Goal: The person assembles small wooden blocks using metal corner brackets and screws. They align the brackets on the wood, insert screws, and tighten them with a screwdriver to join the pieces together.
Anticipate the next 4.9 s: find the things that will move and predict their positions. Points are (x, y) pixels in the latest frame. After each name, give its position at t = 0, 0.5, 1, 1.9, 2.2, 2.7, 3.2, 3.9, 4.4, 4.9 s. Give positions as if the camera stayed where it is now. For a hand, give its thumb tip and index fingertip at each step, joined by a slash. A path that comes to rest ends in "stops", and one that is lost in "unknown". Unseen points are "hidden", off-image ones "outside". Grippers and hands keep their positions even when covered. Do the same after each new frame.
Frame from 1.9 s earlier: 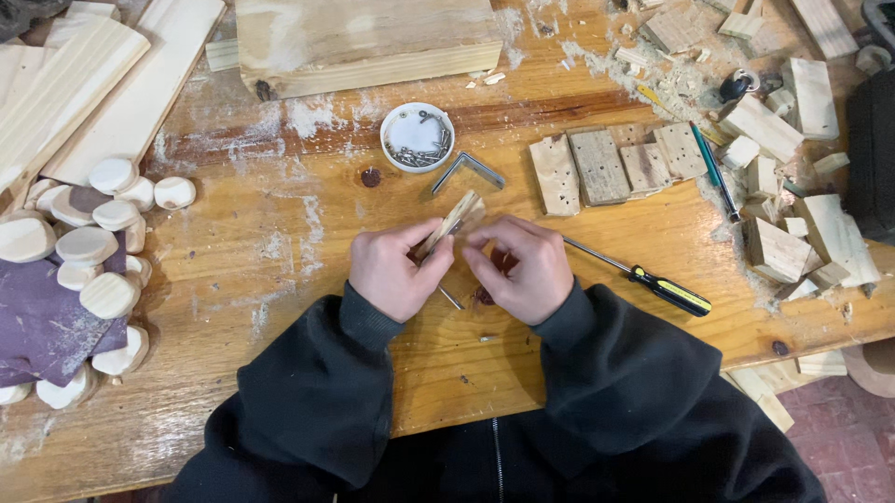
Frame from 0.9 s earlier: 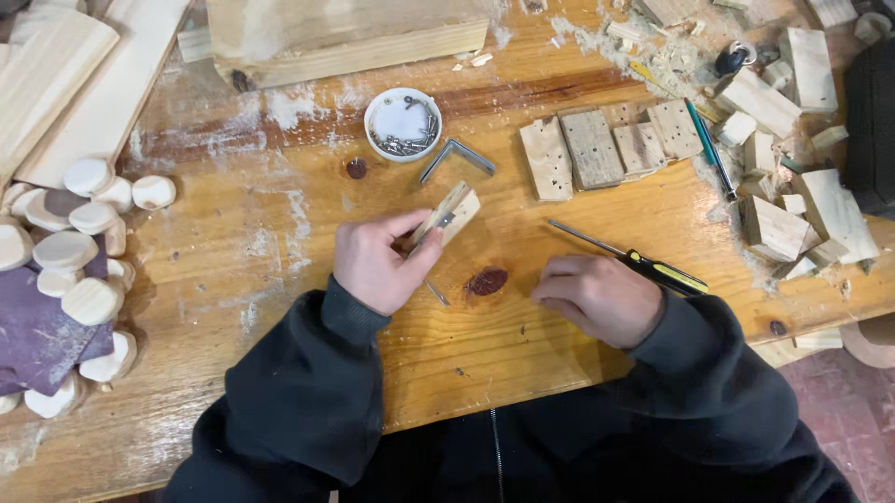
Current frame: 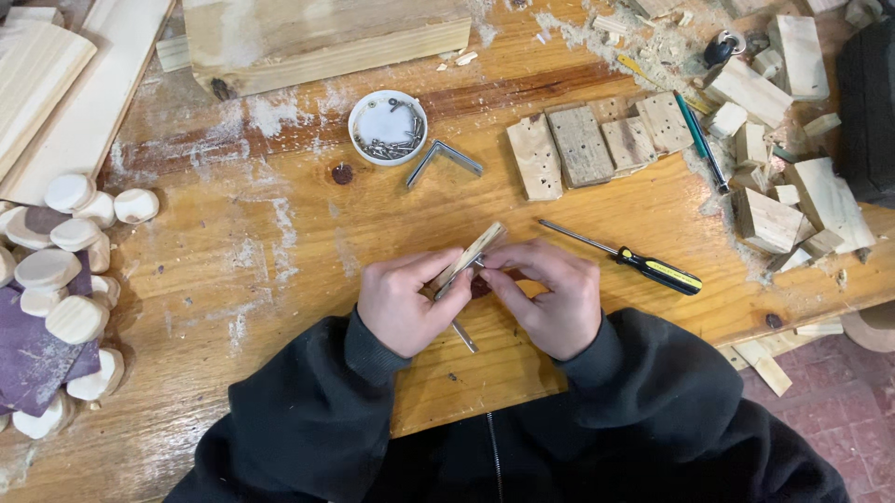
wooden block with metal corner bracket: (468, 258) (467, 260) (468, 260) (467, 265) (466, 263) (465, 261) (467, 255) (498, 266) (499, 264) (470, 252)
black and yellow screwdriver: (628, 256) (628, 256) (628, 256) (628, 256) (628, 256) (628, 256) (628, 256) (637, 259) (619, 258) (585, 306)
small silver screw: (480, 260) (476, 264) (482, 260) (476, 270) (475, 269) (475, 264) (476, 263) (509, 273) (508, 270) (482, 259)
left hand: (469, 270)/(464, 253) (467, 274)/(464, 256) (469, 276)/(464, 258) (470, 273)/(469, 259) (470, 273)/(468, 257) (467, 271)/(464, 257) (461, 268)/(457, 254) (495, 276)/(493, 263) (493, 270)/(489, 258) (469, 261)/(466, 249)
right hand: (485, 271)/(485, 264) (484, 265)/(482, 262) (490, 260)/(490, 262) (477, 268)/(477, 268) (474, 269)/(477, 267) (474, 267)/(479, 267) (474, 274)/(483, 279) (622, 287)/(618, 283) (616, 262)/(626, 245) (579, 322)/(585, 301)

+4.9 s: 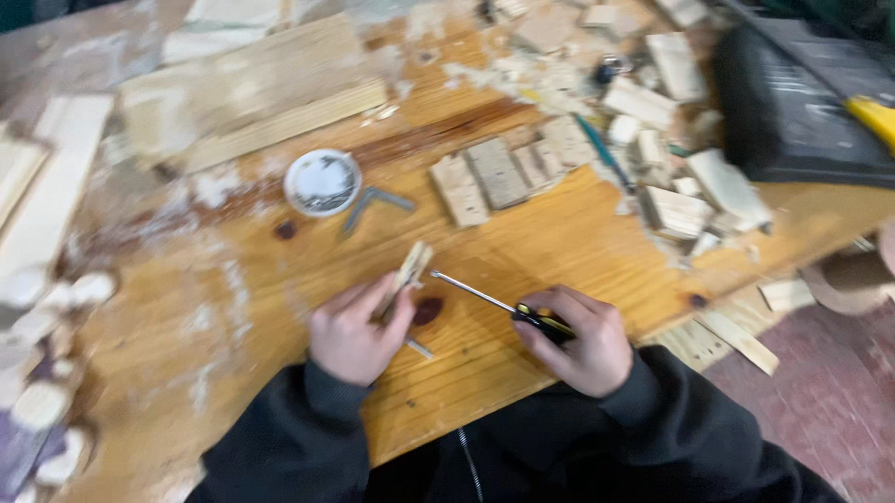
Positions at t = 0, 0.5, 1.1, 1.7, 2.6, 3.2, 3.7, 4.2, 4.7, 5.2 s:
black and yellow screwdriver: (520, 312) (498, 322) (501, 323) (497, 321) (496, 324) (494, 323) (496, 331) (489, 325) (497, 324) (486, 316)
right hand: (514, 327)/(516, 307) (499, 335)/(504, 318) (502, 335)/(507, 318) (502, 325)/(499, 318) (498, 339)/(506, 323) (495, 334)/(499, 314) (502, 336)/(497, 342) (498, 327)/(495, 322) (507, 327)/(497, 319) (500, 324)/(487, 315)

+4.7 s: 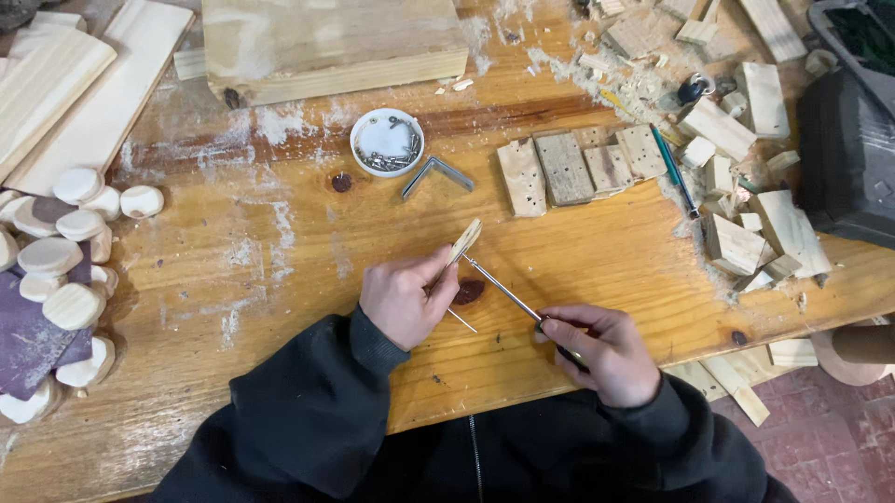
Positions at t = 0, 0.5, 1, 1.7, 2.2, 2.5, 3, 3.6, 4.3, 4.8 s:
wooden block with metal corner bracket: (457, 251) (455, 249) (462, 254) (462, 243) (459, 246) (453, 240) (450, 229) (458, 257) (470, 258) (467, 255)
black and yellow screwdriver: (541, 323) (540, 313) (542, 325) (545, 320) (542, 322) (530, 327) (558, 308) (621, 266) (630, 265) (630, 265)
small silver screw: (467, 258) (469, 254) (472, 259) (469, 250) (468, 254) (464, 250) (457, 228) (457, 245) (483, 270) (480, 264)
left hand: (453, 268)/(452, 252) (453, 265)/(454, 252) (456, 271)/(458, 251) (452, 262)/(455, 232) (447, 267)/(451, 233) (444, 266)/(446, 229) (439, 244)/(440, 217) (437, 247)/(450, 235) (466, 260)/(471, 253) (470, 258)/(472, 246)
right hand: (547, 328)/(538, 319) (547, 324)/(538, 312) (542, 335)/(542, 318) (542, 335)/(549, 316) (541, 332)/(551, 312) (539, 333)/(532, 352) (554, 322)/(555, 303) (612, 274)/(630, 254) (494, 257)/(486, 252) (495, 253)/(485, 248)

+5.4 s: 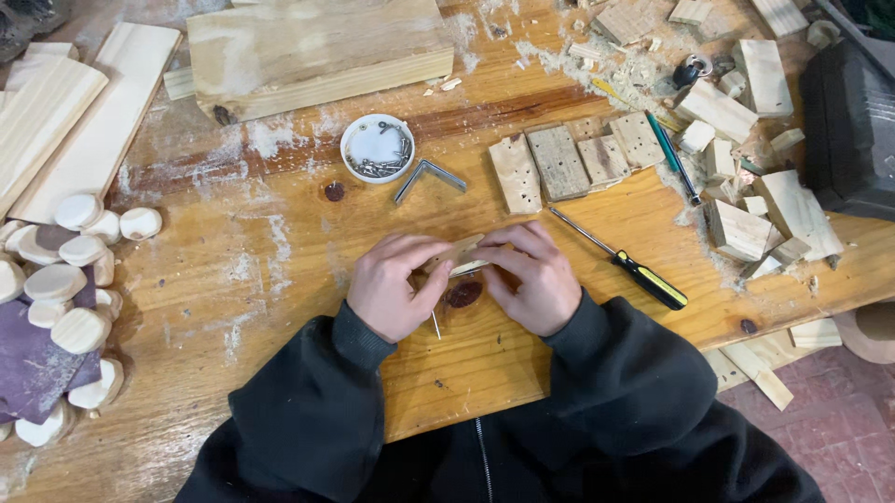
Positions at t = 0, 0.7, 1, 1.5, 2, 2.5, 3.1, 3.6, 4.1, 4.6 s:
wooden block with metal corner bracket: (459, 258) (449, 267) (449, 266) (457, 263) (459, 272) (473, 258) (473, 258) (473, 258) (473, 258) (459, 277)
pale drilled wooden block: (515, 173) (515, 173) (515, 173) (515, 173) (515, 173) (515, 173) (514, 180) (519, 176) (442, 272) (411, 253)
left hand: (447, 260)/(452, 249) (452, 277)/(458, 253) (448, 269)/(461, 253) (451, 267)/(462, 255) (456, 280)/(467, 262) (473, 230)/(478, 212) (509, 225)/(507, 148) (511, 240)/(514, 144) (437, 272)/(419, 252) (401, 259)/(383, 243)
right hand: (484, 265)/(472, 257) (471, 264)/(467, 257) (476, 265)/(465, 251) (477, 261)/(469, 254) (478, 271)/(474, 261) (506, 267)/(515, 226) (524, 242)/(533, 210) (538, 220)/(545, 197) (492, 277)/(483, 253) (476, 280)/(464, 267)

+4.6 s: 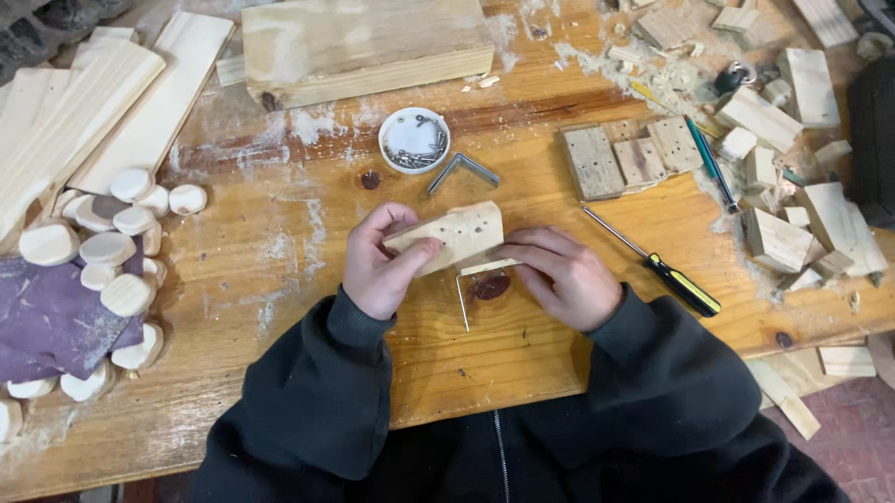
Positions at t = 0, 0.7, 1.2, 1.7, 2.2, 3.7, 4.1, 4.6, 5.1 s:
wooden block with metal corner bracket: (492, 263) (529, 245) (533, 251) (550, 239) (553, 246) (572, 284) (573, 287) (574, 287) (565, 293)
pale drilled wooden block: (445, 238) (431, 221) (466, 246) (474, 253) (477, 260) (489, 276) stops
small silver screw: hidden (527, 252) (534, 247) (537, 246) (539, 244) (550, 274) (550, 276) (551, 276) (540, 284)
left hand: (435, 243)/(418, 226) (415, 224)/(402, 206) (482, 264)/(476, 228) (479, 261)/(478, 224) (479, 257)/(475, 228) (486, 273)/(493, 241) (485, 276)/(493, 241) stops
right hand: (509, 267)/(498, 254) (533, 247)/(529, 236) (548, 238)/(543, 220) (541, 242)/(545, 219) (549, 241)/(553, 219) (535, 256)/(533, 245) (539, 259)/(533, 250) (540, 258)/(535, 250) (530, 268)/(526, 253)

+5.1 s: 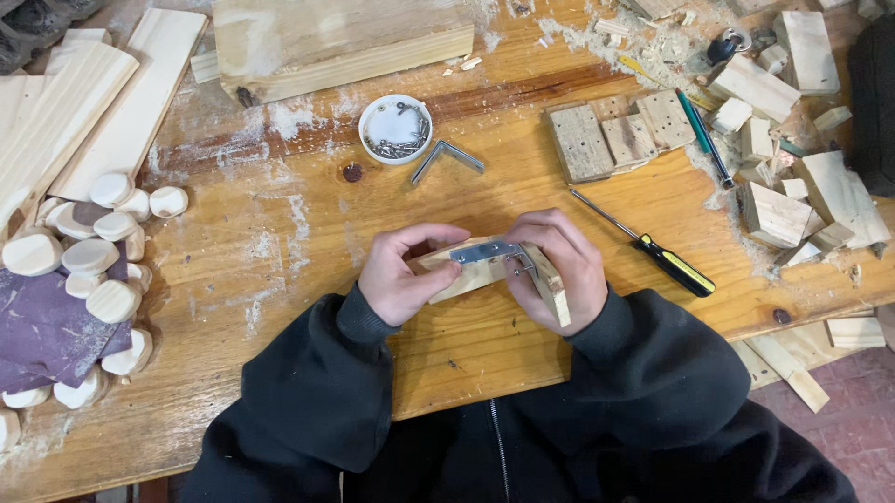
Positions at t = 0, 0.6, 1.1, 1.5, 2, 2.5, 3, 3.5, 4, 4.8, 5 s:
wooden block with metal corner bracket: (545, 281) (538, 284) (543, 284) (549, 275) (539, 288) (532, 287) (529, 290) (518, 281) (504, 270) (478, 249) (482, 248)
pale drilled wooden block: (466, 268) (459, 267) (462, 270) (469, 268) (470, 285) (465, 284) (460, 285) (456, 278) (441, 271) (416, 252) (421, 248)
small silver screw: (520, 272) (516, 271) (520, 270) (526, 264) (515, 277) (508, 279) (505, 282) hidden hidden (464, 245) (465, 243)
left hand: (462, 270)/(468, 233) (455, 264)/(463, 230) (458, 270)/(467, 236) (463, 269)/(469, 235) (479, 273)/(482, 241) (478, 268)/(481, 251) (477, 267)/(480, 250) (469, 261)/(469, 246) (448, 252)/(452, 240) (418, 236)/(421, 228) (423, 236)/(427, 226)
right hand: (510, 256)/(504, 242) (497, 266)/(498, 243) (505, 262)/(502, 246) (516, 250)/(507, 237) (513, 262)/(499, 249) (506, 266)/(492, 247) (492, 267)/(485, 251) (483, 284)/(492, 207) (499, 201)/(488, 164) (402, 145)/(398, 146) (411, 150)/(406, 140)

